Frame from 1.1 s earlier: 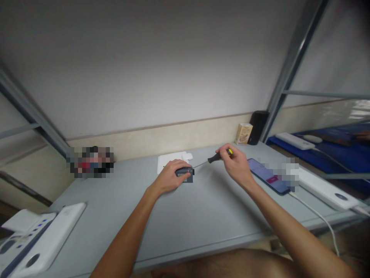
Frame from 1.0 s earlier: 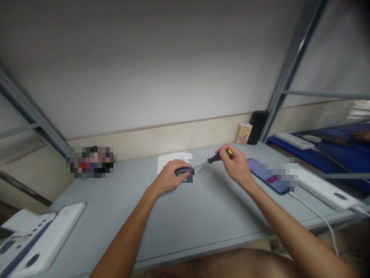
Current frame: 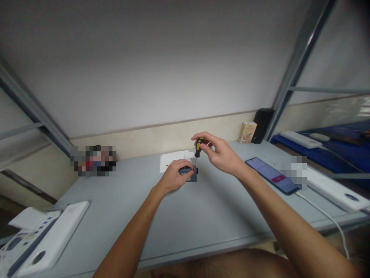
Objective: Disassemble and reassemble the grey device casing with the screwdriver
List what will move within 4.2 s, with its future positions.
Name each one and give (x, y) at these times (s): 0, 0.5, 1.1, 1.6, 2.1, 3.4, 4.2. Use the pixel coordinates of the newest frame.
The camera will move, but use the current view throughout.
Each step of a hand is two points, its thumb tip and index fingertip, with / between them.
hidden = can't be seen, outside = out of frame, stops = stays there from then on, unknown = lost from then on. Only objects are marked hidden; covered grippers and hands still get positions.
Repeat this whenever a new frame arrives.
black and yellow screwdriver: (197, 151) (210, 150) (186, 160) (189, 160) (192, 160) (192, 159) (202, 155)
left hand: (194, 171)/(195, 171) (192, 169)/(195, 166) (165, 165)/(168, 165) (167, 164)/(169, 164) (171, 164)/(172, 164) (171, 162)/(174, 162) (174, 171)/(179, 163)
right hand: (200, 144)/(192, 140) (215, 144)/(215, 146) (191, 157)/(192, 157) (193, 157)/(194, 157) (197, 156)/(197, 157) (197, 157)/(198, 158) (210, 147)/(208, 147)

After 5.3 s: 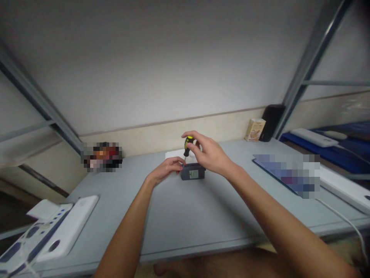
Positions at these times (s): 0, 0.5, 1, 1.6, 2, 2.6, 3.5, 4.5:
black and yellow screwdriver: (187, 150) (196, 157) (192, 158) (192, 159) (193, 158) (194, 158) (195, 158) (214, 151)
left hand: (183, 169)/(186, 166) (172, 156)/(174, 158) (169, 163)/(172, 163) (171, 162)/(174, 161) (174, 163)/(175, 162) (174, 161)/(176, 161) (175, 161)/(177, 161) (183, 170)/(184, 159)
right hand: (188, 145)/(182, 139) (200, 155)/(201, 153) (196, 158)/(197, 156) (196, 158)/(197, 156) (198, 157)/(198, 155) (199, 157)/(199, 155) (201, 157)/(200, 155) (223, 149)/(220, 153)

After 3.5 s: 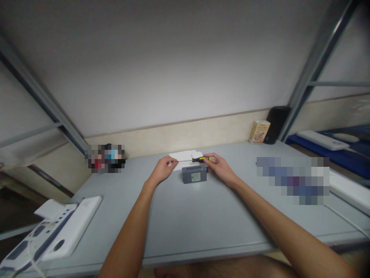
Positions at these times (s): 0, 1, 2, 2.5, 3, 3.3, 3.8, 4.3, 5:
black and yellow screwdriver: (197, 160) (217, 154) (234, 150) (231, 152) (225, 151) (212, 145) (220, 146) (195, 158) (193, 160)
grey device casing: (195, 175) (195, 174) (203, 175) (200, 172) (202, 171) (202, 171) (202, 171) (196, 174) (196, 174)
left hand: (177, 163)/(179, 163) (185, 173)/(187, 162) (200, 181)/(199, 174) (197, 167)/(198, 168) (204, 172)/(207, 164) (204, 173)/(209, 164) (205, 174)/(208, 164) (168, 164)/(172, 163) (173, 166)/(175, 164)
right hand: (203, 159)/(203, 157) (225, 151)/(223, 155) (245, 144)/(244, 146) (239, 145)/(239, 145) (232, 143)/(229, 139) (216, 137)/(205, 132) (227, 139)/(224, 142) (200, 155)/(198, 154) (198, 157)/(196, 156)

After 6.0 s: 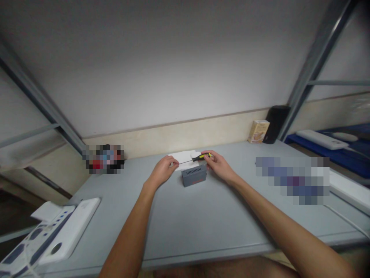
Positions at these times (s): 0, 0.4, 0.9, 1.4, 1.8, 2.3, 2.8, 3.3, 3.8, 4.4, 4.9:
black and yellow screwdriver: (197, 158) (208, 154) (205, 159) (188, 153) (220, 156) (228, 159) (235, 187) (229, 192) (233, 180) (246, 184) (246, 182)
grey device casing: (194, 176) (194, 176) (195, 177) (196, 178) (201, 176) (206, 179) stops
left hand: (178, 165)/(180, 165) (183, 164)/(185, 160) (185, 171)/(186, 172) (188, 172)/(188, 172) (192, 172)/(193, 171) (199, 173)/(199, 173) (199, 175)/(203, 170) (201, 181)/(209, 184) (205, 181)/(206, 183) (174, 166)/(175, 166) (191, 170)/(194, 169)
right hand: (203, 156)/(201, 154) (216, 148)/(213, 146) (212, 153)/(209, 152) (191, 149)/(182, 142) (228, 150)/(226, 154) (238, 155)/(232, 157) (243, 180)/(235, 184) (237, 188)/(228, 187) (244, 178)/(233, 176) (251, 172)/(245, 179) (253, 170)/(245, 176)

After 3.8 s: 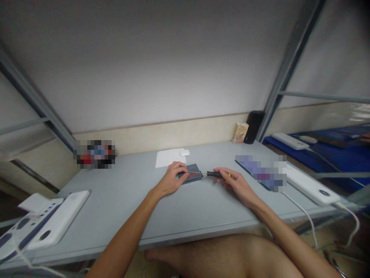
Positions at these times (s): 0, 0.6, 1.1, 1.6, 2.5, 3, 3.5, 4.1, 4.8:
black and yellow screwdriver: (212, 174) (223, 177) (223, 175) (222, 176) (221, 174) (222, 172) (219, 169) (208, 174) (209, 171)
grey device casing: (190, 174) (190, 174) (190, 174) (191, 173) (190, 174) (190, 174) (184, 176) (180, 182) (180, 181)
left hand: (189, 174)/(190, 176) (163, 162)/(164, 163) (177, 165)/(180, 164) (194, 183)/(199, 176) (162, 160)/(163, 160) (172, 161)/(175, 161) (178, 170)/(181, 164) (176, 167)/(182, 169) (185, 170)/(187, 168)
right hand: (220, 171)/(213, 170) (227, 166)/(223, 173) (229, 165)/(223, 170) (227, 165)/(222, 172) (227, 166)/(222, 171) (229, 164)/(223, 169) (228, 165)/(224, 164) (214, 176)/(211, 171) (217, 174)/(213, 168)

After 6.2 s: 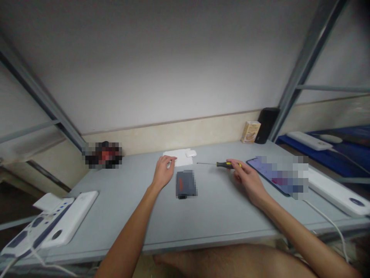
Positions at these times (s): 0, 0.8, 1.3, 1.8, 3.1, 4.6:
black and yellow screwdriver: (221, 164) (196, 158) (195, 157) (208, 160) (223, 184) (226, 197)
grey device casing: (186, 184) (186, 184) (186, 184) (186, 184) (208, 176) (195, 159)
left hand: (173, 160)/(177, 159) (175, 161)/(177, 162) (174, 162)/(175, 162) (181, 171)/(184, 168) (209, 192)/(215, 174) (195, 165)/(194, 155)
right hand: (232, 161)/(226, 161) (202, 154)/(198, 154) (202, 154)/(198, 154) (213, 151)/(208, 156) (220, 161)/(218, 169) (211, 172)/(215, 184)

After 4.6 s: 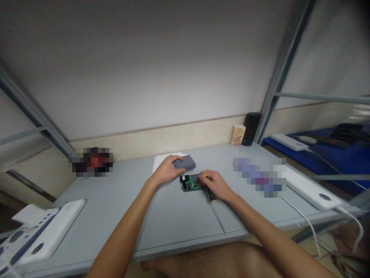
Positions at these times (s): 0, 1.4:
black and yellow screwdriver: (212, 199) (203, 174)
grey device casing: (184, 163) (197, 164)
device base with green circuit board: (192, 182) (181, 183)
left hand: (184, 169)/(184, 159) (172, 180)/(177, 177)
right hand: (198, 175)/(202, 187) (207, 162)/(204, 169)

